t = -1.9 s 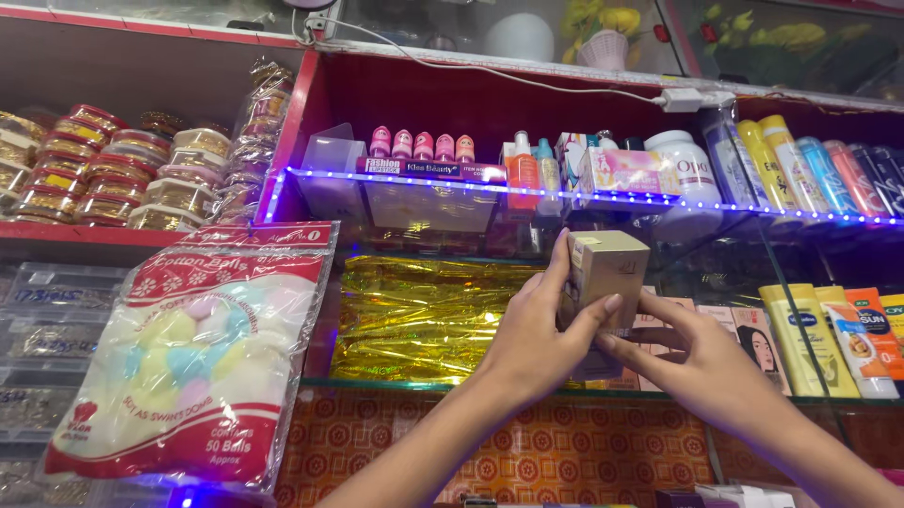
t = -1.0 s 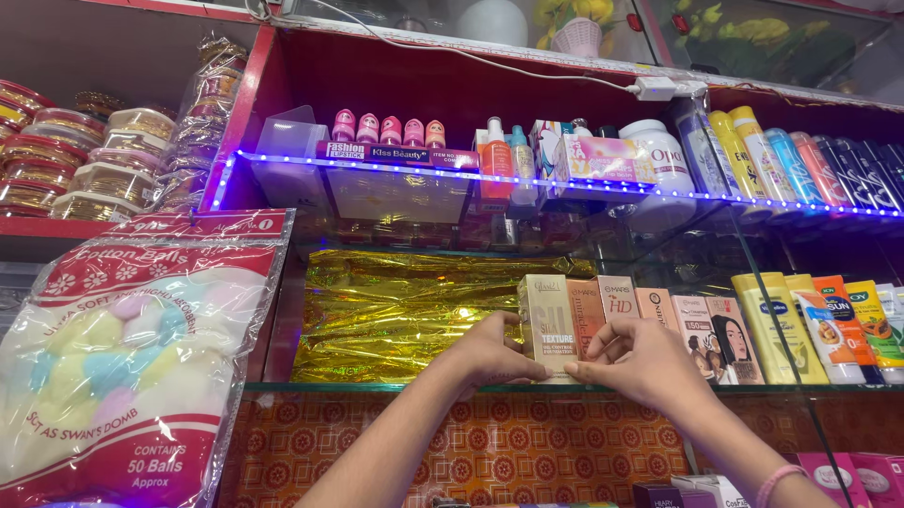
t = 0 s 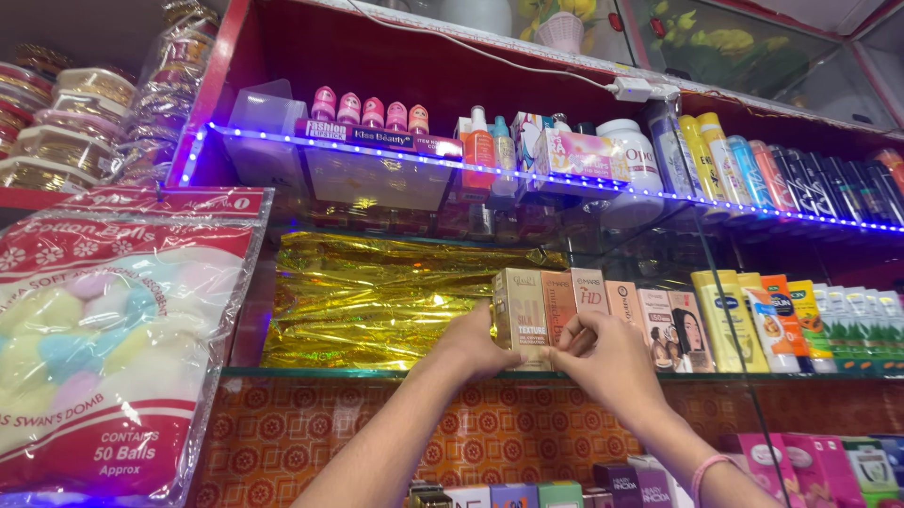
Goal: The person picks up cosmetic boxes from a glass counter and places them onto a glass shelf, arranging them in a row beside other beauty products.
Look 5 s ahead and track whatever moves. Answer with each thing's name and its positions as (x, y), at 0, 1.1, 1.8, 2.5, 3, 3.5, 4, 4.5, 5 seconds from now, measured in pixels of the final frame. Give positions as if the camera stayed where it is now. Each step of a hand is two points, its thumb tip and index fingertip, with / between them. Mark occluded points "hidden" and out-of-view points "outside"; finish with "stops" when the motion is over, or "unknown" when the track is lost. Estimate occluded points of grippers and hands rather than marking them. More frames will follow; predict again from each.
beige Silk Texture cosmetic box: (523, 317) (590, 342) stops
left hand: (523, 362)/(495, 306) outside unknown
right hand: (550, 355)/(569, 352) outside unknown

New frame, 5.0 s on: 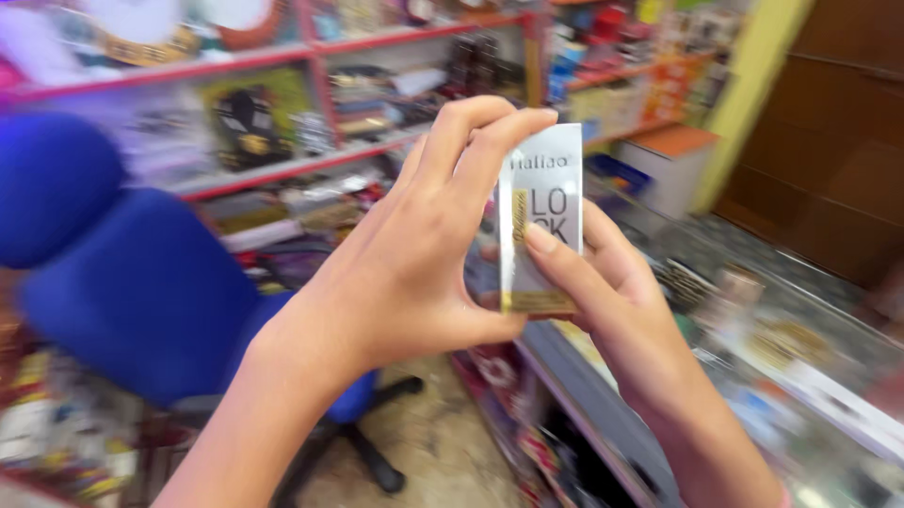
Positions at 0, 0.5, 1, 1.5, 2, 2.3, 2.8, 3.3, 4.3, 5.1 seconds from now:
tall gold cosmetic box: (568, 282) outside hidden hidden hidden hidden hidden hidden hidden (817, 376)
gold cosmetic tube with clear cap: (581, 279) hidden hidden hidden hidden hidden hidden hidden hidden (853, 386)

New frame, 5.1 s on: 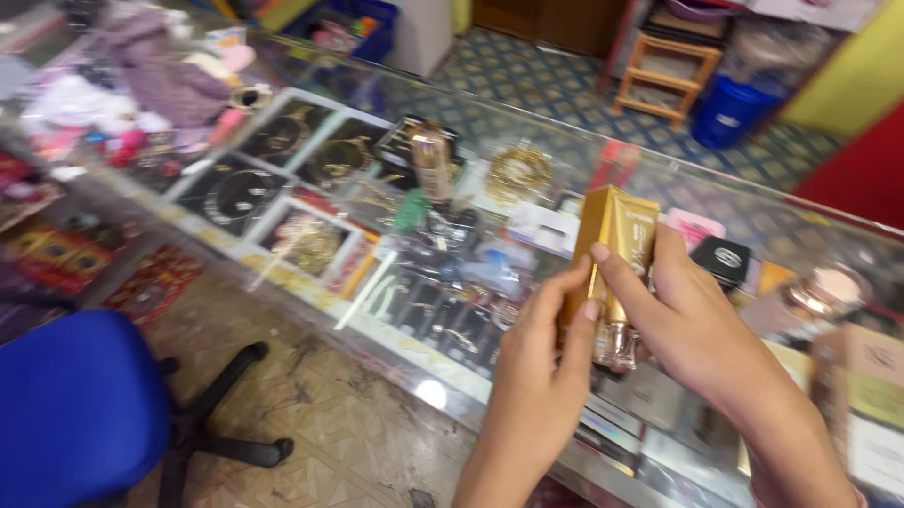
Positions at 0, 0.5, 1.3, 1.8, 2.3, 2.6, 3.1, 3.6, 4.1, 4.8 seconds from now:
tall gold cosmetic box: (593, 261) outside hidden hidden hidden hidden hidden hidden hidden hidden
gold cosmetic tube with clear cap: (626, 275) outside hidden hidden hidden hidden hidden hidden hidden hidden

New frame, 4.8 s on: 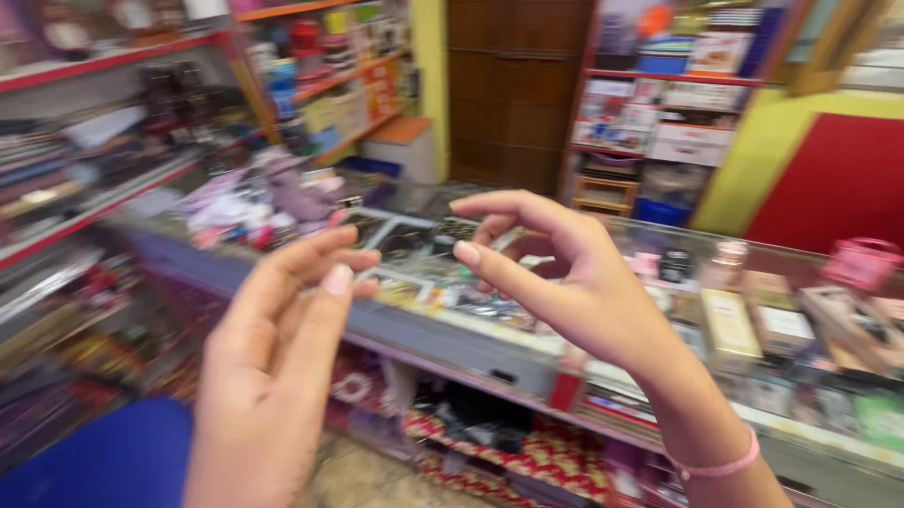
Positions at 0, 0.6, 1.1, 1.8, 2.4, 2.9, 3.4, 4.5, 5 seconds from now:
cream box with bottle picture: (729, 330) (729, 330) (607, 319) (582, 308) (333, 354) hidden hidden hidden hidden
pink bottle with rose-gold cap: (723, 265) (723, 265) (613, 267) (635, 225) (435, 159) hidden hidden hidden hidden
left hand: (342, 283)/(352, 239) (561, 289)/(549, 282) (626, 349)/(577, 344) (584, 312)/(562, 324) (363, 344)/(272, 315) unknown
right hand: (471, 261)/(460, 217) (658, 259)/(660, 232) (589, 302)/(611, 269) (615, 248)/(635, 242) (384, 224)/(385, 160) unknown

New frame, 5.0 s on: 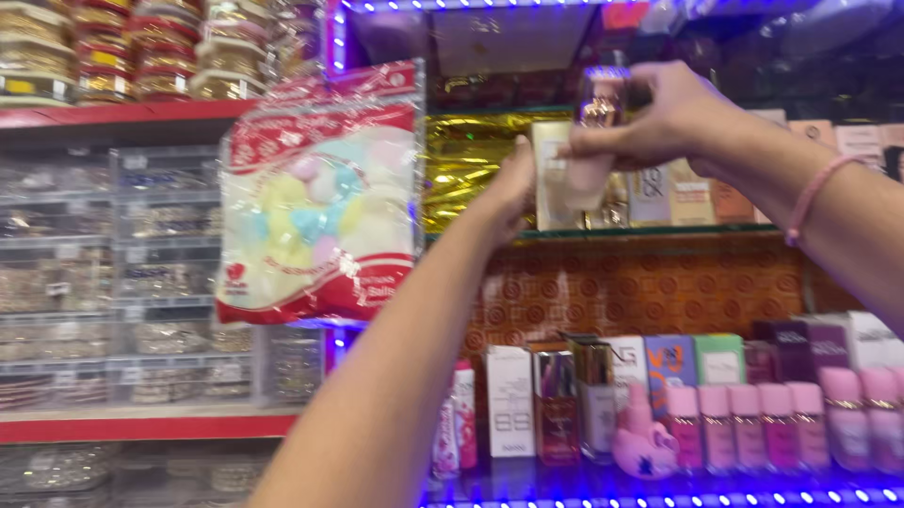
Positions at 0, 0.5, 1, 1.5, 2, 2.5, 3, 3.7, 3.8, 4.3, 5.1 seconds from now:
gold cosmetic tube with clear cap: (610, 209) (610, 209) (610, 209) (610, 209) hidden hidden hidden (686, 204) (677, 189) (709, 93) (699, 98)
pink bottle with rose-gold cap: (595, 137) (588, 113) (594, 108) (597, 114) (593, 123) (603, 119) (622, 118) (644, 109) stops
left hand: (526, 133)/(566, 155) (521, 125)/(567, 152) (540, 118)/(580, 146) (548, 129)/(584, 146) (547, 127)/(582, 148) (566, 120)/(571, 145) (605, 153)/(588, 163) (565, 105)/(552, 156) (555, 98)/(540, 145) (668, 99)/(615, 87) (653, 57)/(611, 32)
right hand: (572, 149)/(608, 108) (560, 162)/(590, 133) (556, 155)/(588, 99) (565, 157)/(570, 88) (564, 151)/(570, 68) (583, 159)/(591, 88) (627, 150)/(657, 153) (708, 209)/(703, 193) (711, 187)/(702, 172) (743, 76)/(706, 79) (698, 114)/(692, 95)

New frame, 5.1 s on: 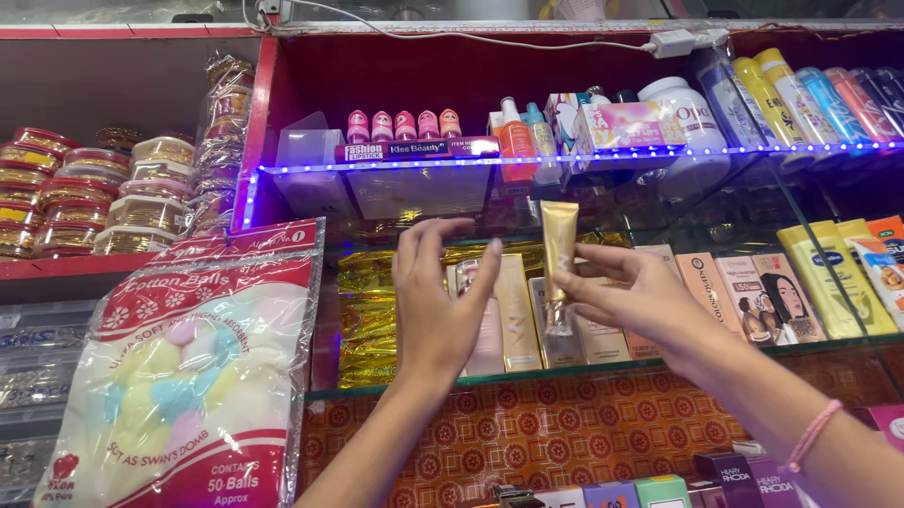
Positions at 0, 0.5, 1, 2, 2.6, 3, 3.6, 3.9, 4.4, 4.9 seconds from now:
gold cosmetic tube with clear cap: (559, 268) (525, 284) (564, 293) (534, 298) (507, 308) (503, 314) (524, 323) (524, 323) hidden hidden
left hand: (501, 245)/(469, 221) (480, 233)/(482, 242) (557, 316)/(545, 295) (453, 274)/(410, 290) (495, 330)/(431, 310) (481, 330)/(418, 317) (637, 393)/(607, 331) outside unknown
right hand: (558, 284)/(561, 260) (590, 309)/(577, 272) (564, 216)/(567, 193) (522, 289)/(550, 279) (493, 315)/(522, 284) (499, 324)/(527, 283) (620, 353)/(622, 307) outside unknown

